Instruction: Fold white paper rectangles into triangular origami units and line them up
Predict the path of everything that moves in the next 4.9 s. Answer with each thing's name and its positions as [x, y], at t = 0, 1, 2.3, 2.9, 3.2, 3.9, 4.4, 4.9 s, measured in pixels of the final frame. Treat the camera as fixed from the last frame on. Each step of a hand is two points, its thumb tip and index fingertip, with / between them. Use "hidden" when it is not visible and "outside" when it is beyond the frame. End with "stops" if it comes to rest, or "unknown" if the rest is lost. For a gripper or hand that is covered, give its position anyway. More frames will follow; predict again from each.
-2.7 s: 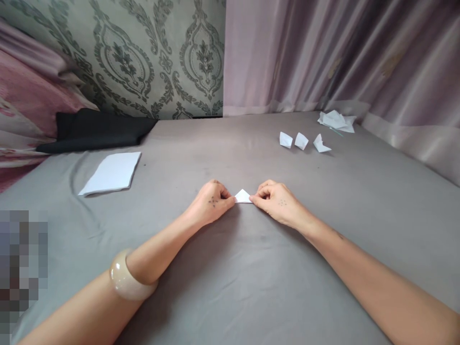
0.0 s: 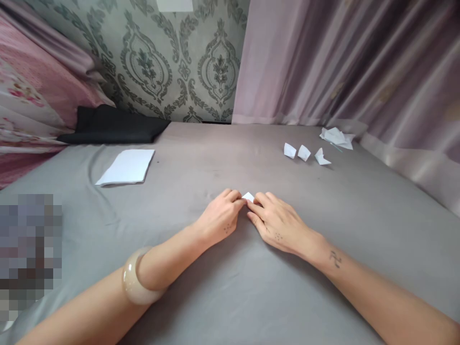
white folded origami paper: [248, 197] [252, 201] [258, 197] [255, 192] [258, 193] [261, 209] [256, 199] [256, 197]
left hand: [236, 207]/[246, 206] [243, 204]/[242, 208] [255, 198]/[253, 204] [255, 198]/[255, 198] [259, 201]/[255, 203] [260, 210]/[255, 217] [258, 202]/[256, 202] [258, 200]/[257, 193]
right hand: [252, 214]/[246, 207] [251, 205]/[249, 201] [268, 190]/[263, 193] [260, 197]/[261, 201] [262, 195]/[257, 197] [265, 207]/[259, 215] [260, 202]/[258, 204] [260, 199]/[255, 198]

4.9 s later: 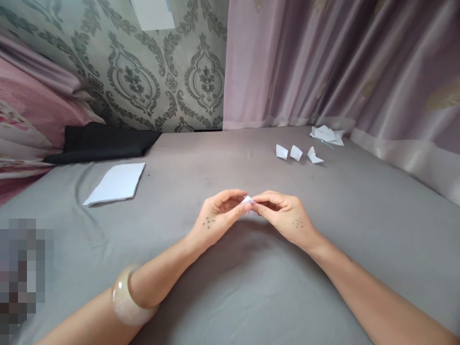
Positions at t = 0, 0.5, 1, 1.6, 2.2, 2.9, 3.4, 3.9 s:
white folded origami paper: [248, 203] [246, 207] [245, 208] [243, 214] [244, 205] [241, 208] stops
left hand: [251, 207]/[249, 199] [246, 199]/[245, 205] [245, 197]/[239, 207] [249, 200]/[243, 209] [245, 202]/[241, 198] [242, 211]/[248, 206] [242, 208]/[246, 207] [244, 209]/[244, 208]
right hand: [252, 205]/[248, 205] [242, 210]/[239, 219] [238, 214]/[237, 226] [246, 206]/[245, 220] [247, 207]/[246, 196] [252, 208]/[239, 206] [251, 206]/[240, 207] [250, 205]/[244, 213]

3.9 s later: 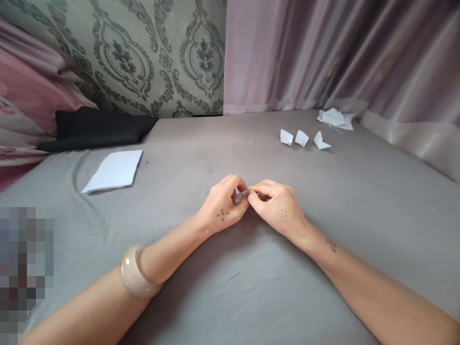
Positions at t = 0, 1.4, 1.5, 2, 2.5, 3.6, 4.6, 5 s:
white folded origami paper: [241, 196] [244, 202] [244, 202] [246, 194] [245, 194] [244, 181] [241, 184] [241, 187]
left hand: [246, 196]/[246, 195] [235, 210]/[239, 209] [236, 207]/[237, 209] [245, 195]/[242, 192] [245, 191]/[242, 183] [248, 186]/[247, 188] [240, 182]/[238, 193] [246, 185]/[241, 195]
right hand: [252, 193]/[246, 201] [259, 208]/[253, 207] [255, 209]/[253, 208] [250, 200]/[250, 202] [246, 197]/[245, 204] [246, 191]/[243, 199] [241, 195]/[241, 205] [242, 199]/[239, 207]

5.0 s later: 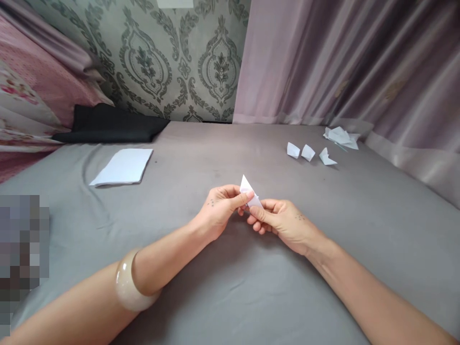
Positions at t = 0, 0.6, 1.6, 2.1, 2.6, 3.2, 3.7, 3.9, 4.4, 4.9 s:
white folded origami paper: [250, 195] [249, 196] [251, 192] [253, 192] [254, 203] [250, 204] [252, 206] [252, 208] [249, 210] [250, 212]
left hand: [255, 193]/[249, 203] [255, 192]/[249, 203] [248, 180]/[247, 191] [253, 190]/[253, 186] [253, 195]/[259, 190] [250, 199]/[253, 196] [250, 199]/[250, 205] [246, 205]/[245, 211] [244, 211]/[242, 210] [248, 210]/[247, 202]
right hand: [250, 207]/[245, 215] [247, 206]/[247, 217] [251, 205]/[249, 221] [252, 207]/[251, 211] [256, 204]/[254, 208] [254, 211]/[249, 210] [255, 201]/[255, 214] [255, 207]/[258, 219] [253, 217]/[255, 217] [254, 216]/[256, 219]

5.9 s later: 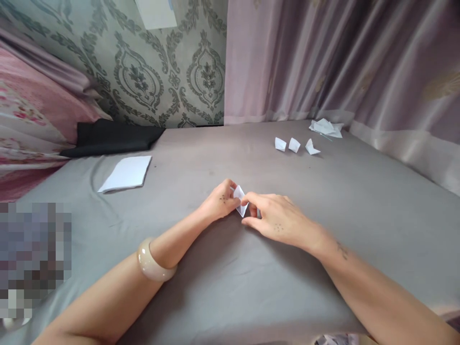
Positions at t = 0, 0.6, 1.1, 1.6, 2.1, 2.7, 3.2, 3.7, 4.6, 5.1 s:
white folded origami paper: [241, 200] [241, 199] [242, 198] [242, 199] [242, 189] [243, 187] [239, 183] [239, 185] [237, 191] [238, 189]
left hand: [240, 201]/[239, 191] [237, 201]/[239, 192] [239, 197]/[241, 196] [242, 190]/[243, 194] [232, 189]/[232, 189] [232, 188]/[238, 185] [229, 184]/[235, 186] [231, 185]/[235, 191] [230, 189]/[234, 191] [231, 177]/[231, 187]
right hand: [248, 219]/[244, 212] [245, 216]/[250, 223] [247, 214]/[251, 222] [248, 215]/[252, 224] [259, 198]/[254, 201] [253, 186]/[248, 181] [246, 182]/[243, 189] [248, 181]/[243, 187] [245, 191]/[242, 194] [240, 189]/[243, 187]

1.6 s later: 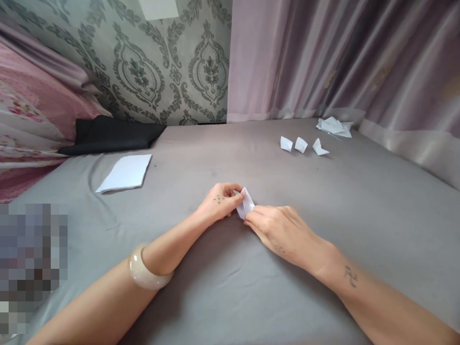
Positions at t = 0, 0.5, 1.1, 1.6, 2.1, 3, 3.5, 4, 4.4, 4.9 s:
white folded origami paper: [246, 203] [246, 192] [248, 190] [243, 186] [243, 187] [241, 193] [241, 192] [235, 186] [235, 187] [238, 191]
left hand: [247, 194]/[247, 197] [235, 192]/[235, 192] [235, 192]/[242, 188] [232, 187]/[239, 188] [235, 187]/[239, 194] [233, 192]/[238, 194] [234, 179]/[234, 190] [227, 176]/[228, 184] [227, 190]/[232, 192] [234, 189]/[233, 194]
right hand: [253, 221]/[257, 231] [264, 203]/[259, 205] [258, 189]/[252, 184] [251, 184]/[247, 192] [253, 184]/[247, 190] [249, 194]/[245, 196] [243, 191]/[246, 189] [240, 197]/[235, 201] [234, 199]/[231, 201] [243, 189]/[240, 193]

